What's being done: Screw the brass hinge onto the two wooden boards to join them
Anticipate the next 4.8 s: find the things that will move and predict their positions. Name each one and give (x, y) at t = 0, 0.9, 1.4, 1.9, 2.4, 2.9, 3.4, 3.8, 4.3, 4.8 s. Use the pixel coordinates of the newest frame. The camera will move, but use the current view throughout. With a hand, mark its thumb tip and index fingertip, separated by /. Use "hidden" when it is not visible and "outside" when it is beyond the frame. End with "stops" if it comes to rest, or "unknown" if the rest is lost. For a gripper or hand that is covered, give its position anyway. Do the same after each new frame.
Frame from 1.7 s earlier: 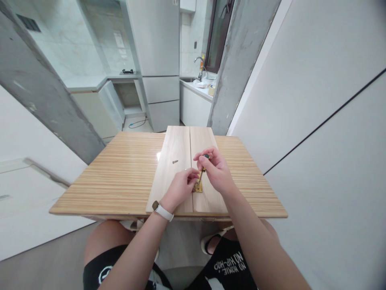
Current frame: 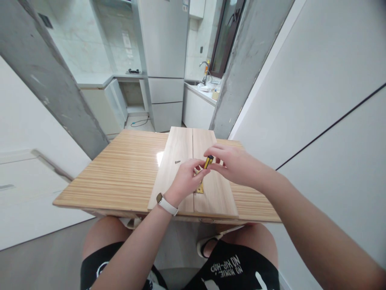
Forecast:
right hand: (207, 163)/(207, 164) (203, 160)/(215, 164) (202, 159)/(214, 164) (210, 161)/(208, 167) (206, 160)/(214, 164) (204, 158)/(216, 164) (202, 158)/(214, 161) (212, 162)/(206, 167) (210, 161)/(213, 165) (206, 161)/(214, 164)

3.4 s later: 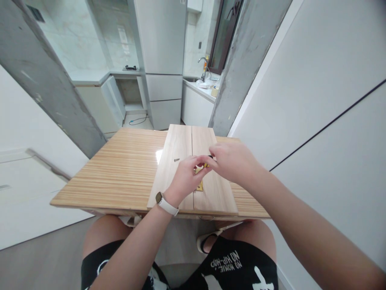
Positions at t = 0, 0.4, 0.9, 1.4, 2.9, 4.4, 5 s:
right hand: (201, 156)/(214, 159) (211, 159)/(205, 165) (209, 158)/(212, 163) (205, 159)/(213, 162) (211, 159)/(208, 166) (205, 158)/(213, 163) (208, 162)/(202, 165)

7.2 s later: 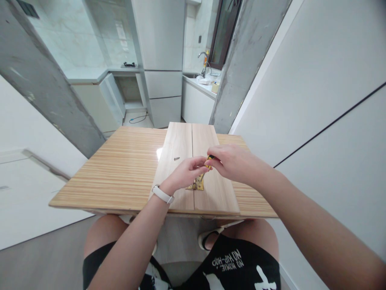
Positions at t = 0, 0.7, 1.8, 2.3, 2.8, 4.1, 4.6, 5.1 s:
yellow and black screwdriver: (208, 164) (207, 163) (206, 164) (204, 166) (202, 168) (205, 165) (203, 168) (202, 171)
left hand: (210, 169)/(213, 169) (208, 168)/(209, 167) (210, 167)/(207, 169) (210, 169)/(206, 163) (208, 171)/(206, 169) (206, 171)/(204, 173) (206, 170)/(204, 169) (207, 171)/(207, 173)
right hand: (209, 160)/(215, 165) (204, 159)/(212, 163) (196, 154)/(198, 157) (194, 149)/(210, 164) (194, 143)/(206, 163) (200, 151)/(207, 166) (194, 146)/(207, 162) (204, 140)/(206, 163)

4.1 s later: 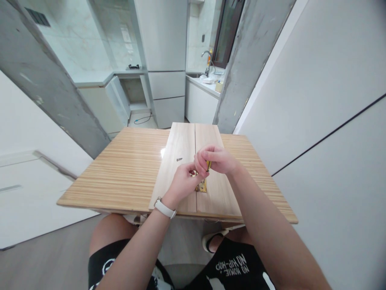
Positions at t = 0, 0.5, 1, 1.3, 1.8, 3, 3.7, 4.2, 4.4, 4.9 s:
right hand: (201, 152)/(208, 168) (195, 147)/(210, 164) (206, 141)/(209, 164) (211, 140)/(208, 163) (199, 152)/(204, 170) (206, 141)/(205, 164) (193, 151)/(210, 165) (207, 142)/(208, 164) (204, 142)/(204, 164) (194, 157)/(206, 171)

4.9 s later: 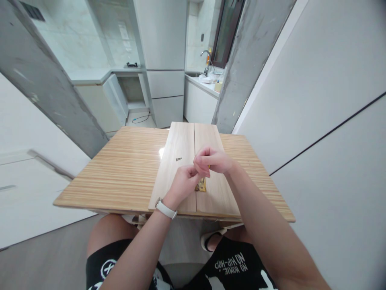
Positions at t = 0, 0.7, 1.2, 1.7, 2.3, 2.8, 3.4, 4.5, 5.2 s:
right hand: (195, 157)/(207, 171) (205, 141)/(209, 163) (205, 144)/(208, 166) (199, 156)/(215, 168) (208, 142)/(211, 165) (203, 145)/(205, 166) (194, 154)/(212, 167) (203, 143)/(206, 165) (194, 150)/(211, 163)

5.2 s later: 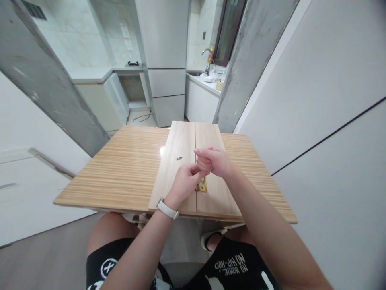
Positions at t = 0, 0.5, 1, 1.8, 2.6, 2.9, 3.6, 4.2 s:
right hand: (194, 150)/(212, 164) (208, 142)/(209, 164) (196, 154)/(202, 170) (196, 146)/(204, 166) (198, 157)/(206, 173) (189, 156)/(207, 169) (212, 145)/(210, 167) (198, 161)/(213, 174)

